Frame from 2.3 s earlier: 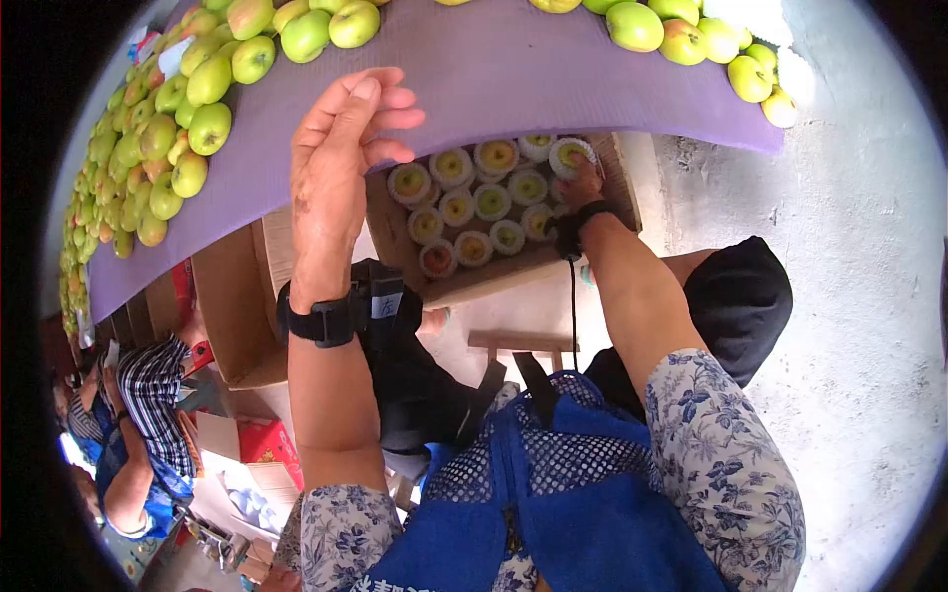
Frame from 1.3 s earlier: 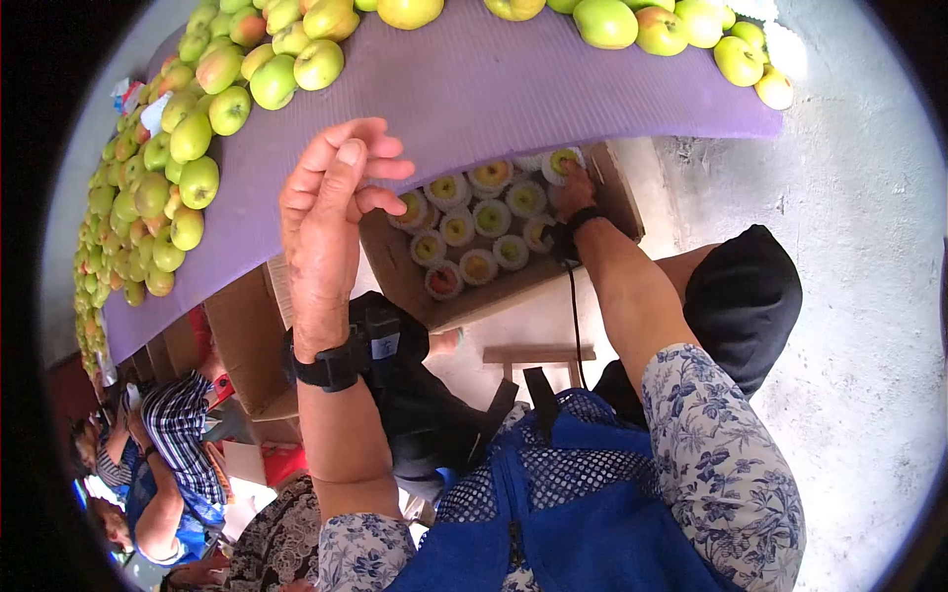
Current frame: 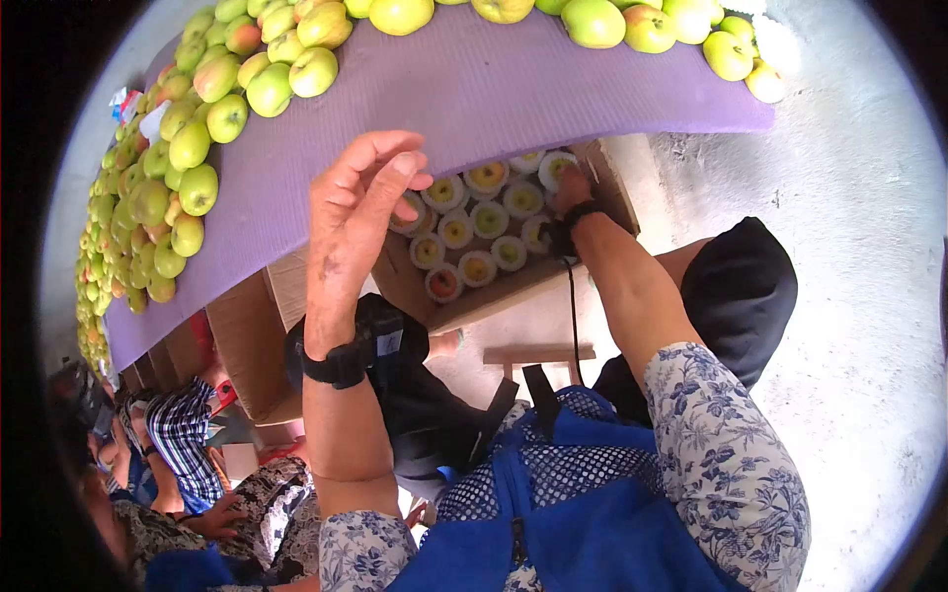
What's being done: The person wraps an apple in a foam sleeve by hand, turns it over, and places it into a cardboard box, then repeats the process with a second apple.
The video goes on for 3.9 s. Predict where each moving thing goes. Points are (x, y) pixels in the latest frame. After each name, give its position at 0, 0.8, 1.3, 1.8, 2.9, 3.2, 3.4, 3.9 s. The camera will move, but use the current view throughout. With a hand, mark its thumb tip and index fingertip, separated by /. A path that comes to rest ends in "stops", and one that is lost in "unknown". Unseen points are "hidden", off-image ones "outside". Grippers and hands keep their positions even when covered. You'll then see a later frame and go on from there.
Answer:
white foam net sleeve: hidden hidden outside outside outside (390, 78) (407, 121) (403, 110)
left hand: (404, 154)/(419, 139) (417, 168)/(419, 157) (422, 162)/(418, 145) (414, 148)/(420, 136) (426, 135)/(434, 125) (428, 128)/(351, 66) (399, 123)/(361, 77) (372, 119)/(372, 88)
right hand: (552, 194)/(558, 171) (545, 172)/(550, 135) (547, 171)/(548, 162) (543, 159)/(542, 147) outside (463, 116)/(441, 96) (462, 131)/(443, 109) (581, 36)/outside

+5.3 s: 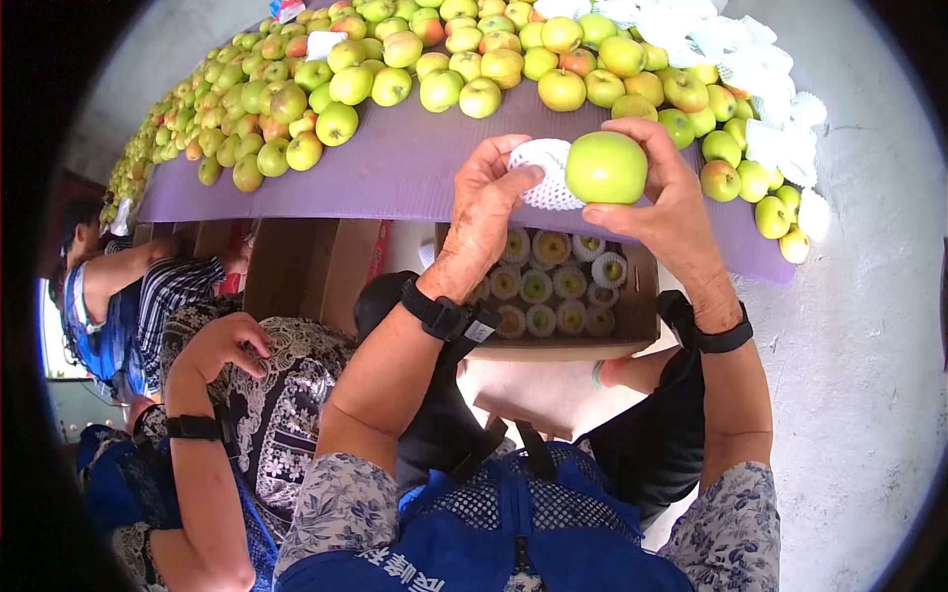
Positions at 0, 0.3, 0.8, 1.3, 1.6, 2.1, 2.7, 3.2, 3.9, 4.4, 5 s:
white foam net sleeve: (542, 173) (536, 170) (558, 195) (565, 215) (555, 215) (537, 205) (553, 199) (558, 204) (571, 218) (564, 192) (575, 209)
green apple: (606, 167) (582, 183) (599, 177) (592, 195) (588, 198) (564, 195) (570, 195) (563, 197) (566, 209) (564, 186) (571, 204)
left hand: (535, 172)/(530, 143) (534, 173)/(534, 145) (551, 202)/(571, 156) (577, 193)/(579, 184) (547, 175)/(556, 180) (525, 166)/(533, 172) (541, 172)/(542, 166) (573, 213)/(561, 166) (576, 217)/(562, 188) (563, 185)/(552, 164) (544, 177)/(539, 184)
right hand: (589, 207)/(608, 133) (572, 219)/(591, 152) (585, 207)/(603, 157) (582, 228)/(589, 169) (576, 235)/(584, 172) (563, 232)/(566, 167) (574, 217)/(567, 171) (593, 212)/(574, 168) (600, 188)/(596, 180) (586, 196)/(579, 165) (582, 203)/(576, 166)

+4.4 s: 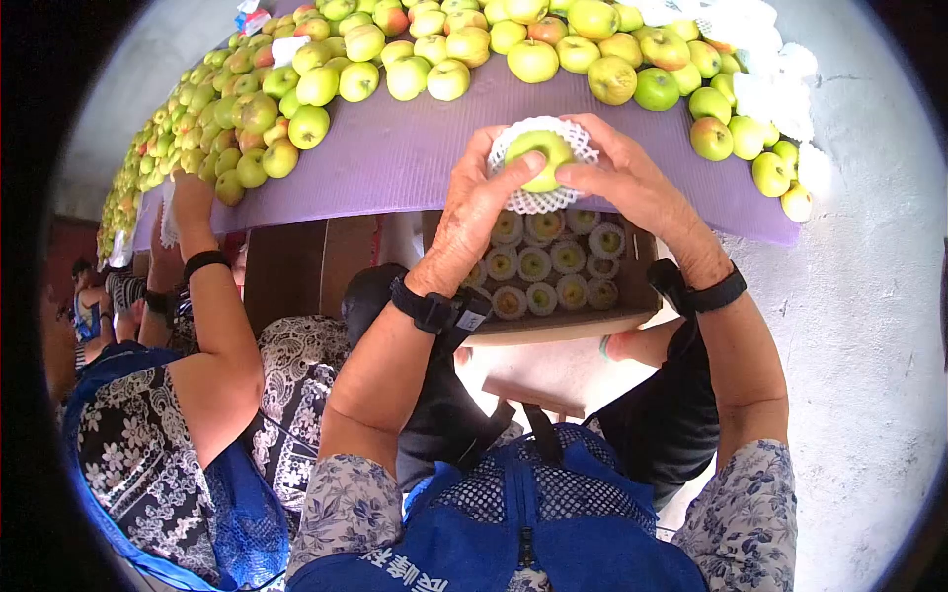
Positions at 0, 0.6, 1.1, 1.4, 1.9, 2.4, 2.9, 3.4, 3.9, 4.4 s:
white foam net sleeve: (541, 166) (556, 182) (550, 182) (555, 169) (557, 175) (551, 177) (550, 162) (537, 142) (526, 136) (525, 128)
green apple: (539, 160) (550, 178) (547, 179) (555, 166) (555, 173) (551, 173) (552, 158) (537, 152) (525, 142) (524, 135)
left hand: (538, 158)/(527, 138) (518, 152)/(515, 161) (513, 148)/(514, 160) (519, 147)/(520, 145) (534, 162)/(534, 145) (521, 155)/(526, 149) (543, 162)/(532, 129) (543, 168)/(510, 112) (529, 174)/(494, 99) (526, 169)/(495, 103)
right hand: (564, 167)/(555, 135) (561, 176)/(552, 138) (558, 179)/(547, 144) (566, 166)/(557, 132) (564, 172)/(554, 137) (561, 169)/(546, 137) (565, 156)/(559, 123) (561, 148)/(565, 122) (569, 168)/(573, 151) (562, 180)/(563, 166)

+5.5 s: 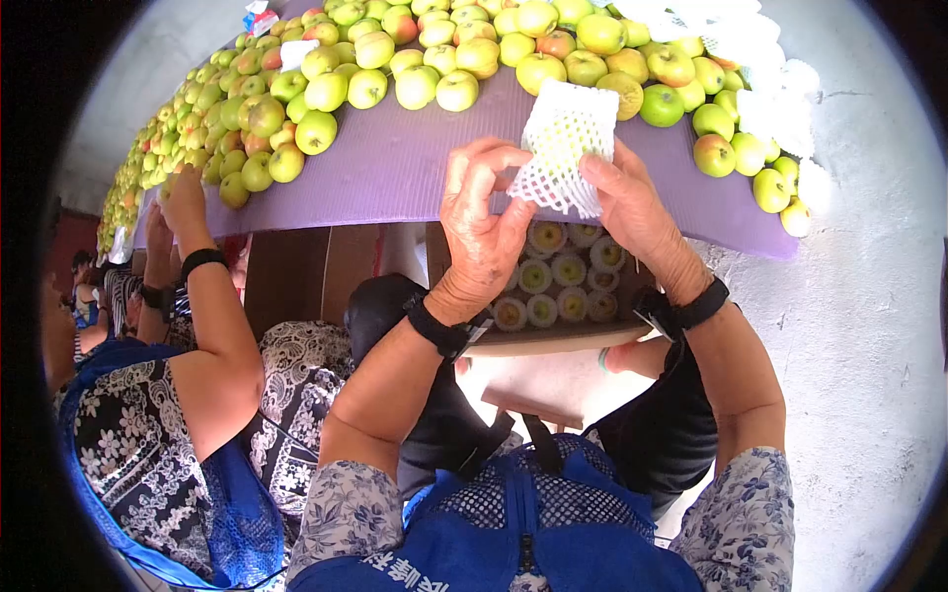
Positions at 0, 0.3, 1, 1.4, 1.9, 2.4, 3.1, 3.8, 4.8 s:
white foam net sleeve: (564, 148) (560, 151) (545, 158) (536, 151) (558, 164) (550, 165) (524, 169) (547, 175) (550, 188)
green apple: (564, 147) (560, 150) (545, 163) (537, 157) (561, 158) (550, 161) (528, 165) (543, 180) (546, 191)
left hand: (531, 193)/(518, 149) (530, 201)/(530, 176) (565, 204)/(522, 126) (564, 207)/(481, 117) (558, 247)/(518, 118) (557, 251)/(522, 128) (558, 223)/(501, 136) (566, 215)/(528, 149) (572, 235)/(551, 160)
right hand: (581, 158)/(561, 124) (583, 154)/(550, 132) (556, 188)/(546, 128) (535, 203)/(534, 129) (533, 237)/(563, 126) (527, 236)/(564, 124) (524, 209)/(535, 132) (576, 204)/(582, 175) (574, 197)/(580, 169)

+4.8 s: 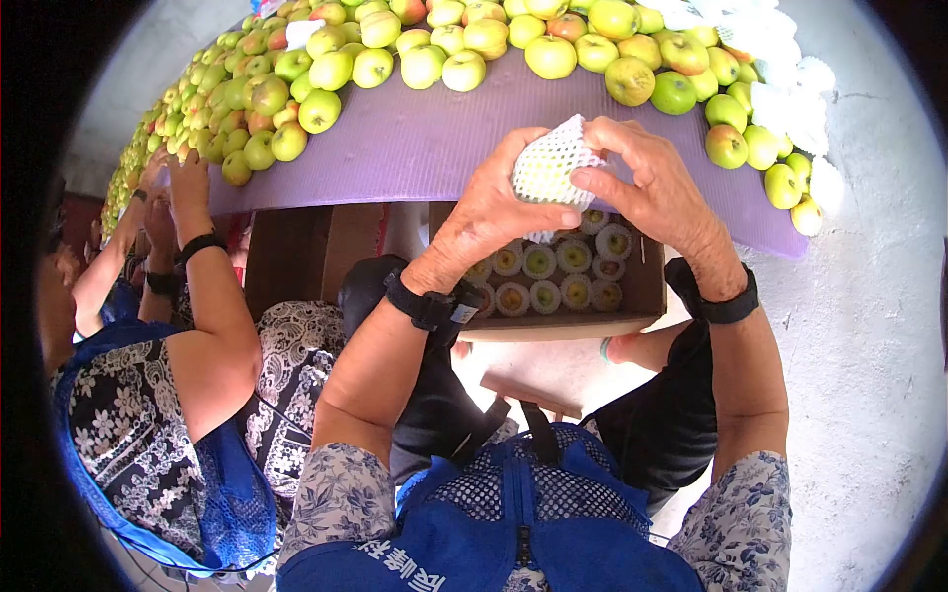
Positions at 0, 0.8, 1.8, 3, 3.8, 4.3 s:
white foam net sleeve: (557, 169) (522, 148) (525, 139) (553, 142) (559, 141) (528, 133)
green apple: (552, 172) (522, 151) (525, 147) (556, 140) (560, 137) (524, 131)
left hand: (578, 218)/(559, 140) (486, 120)/(526, 125) (497, 131)/(502, 121) (508, 140)/(505, 107) (560, 183)/(528, 97) (544, 180)/(502, 92)
right hand: (582, 178)/(589, 150) (516, 206)/(533, 112) (554, 142)/(546, 112) (603, 101)/(576, 106) (609, 102)/(578, 108) (562, 138)/(550, 100)

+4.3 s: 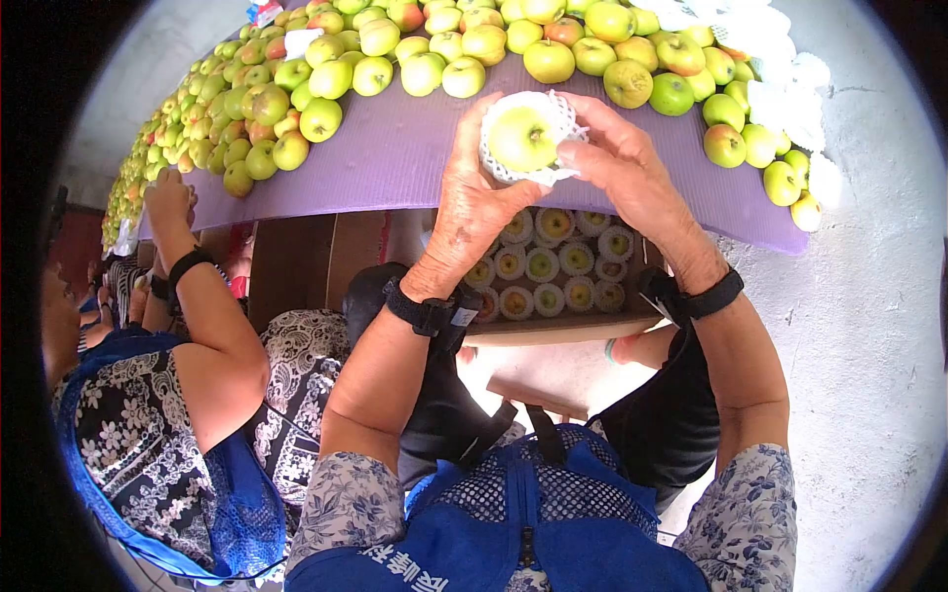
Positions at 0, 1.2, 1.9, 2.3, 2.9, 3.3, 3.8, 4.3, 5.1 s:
white foam net sleeve: (530, 139) (519, 147) (509, 149) (510, 148) (536, 161) (535, 165) (550, 155) (546, 160) (527, 177)
green apple: (526, 138) (507, 144) (497, 143) (498, 142) (528, 157) (525, 165) (544, 155) (529, 160) (526, 176)
left hand: (547, 186)/(504, 99) (534, 155)/(511, 129) (521, 147)/(497, 126) (510, 142)/(502, 131) (541, 166)/(529, 138) (539, 166)/(524, 130) (526, 166)/(471, 102) (546, 184)/(520, 147) (447, 132)/(535, 132)
right hand: (564, 144)/(551, 106) (562, 166)/(574, 102) (546, 174)/(548, 121) (544, 169)/(548, 119) (528, 212)/(544, 101) (527, 207)/(536, 120) (534, 195)/(557, 108) (531, 190)/(543, 118) (516, 226)/(530, 121)

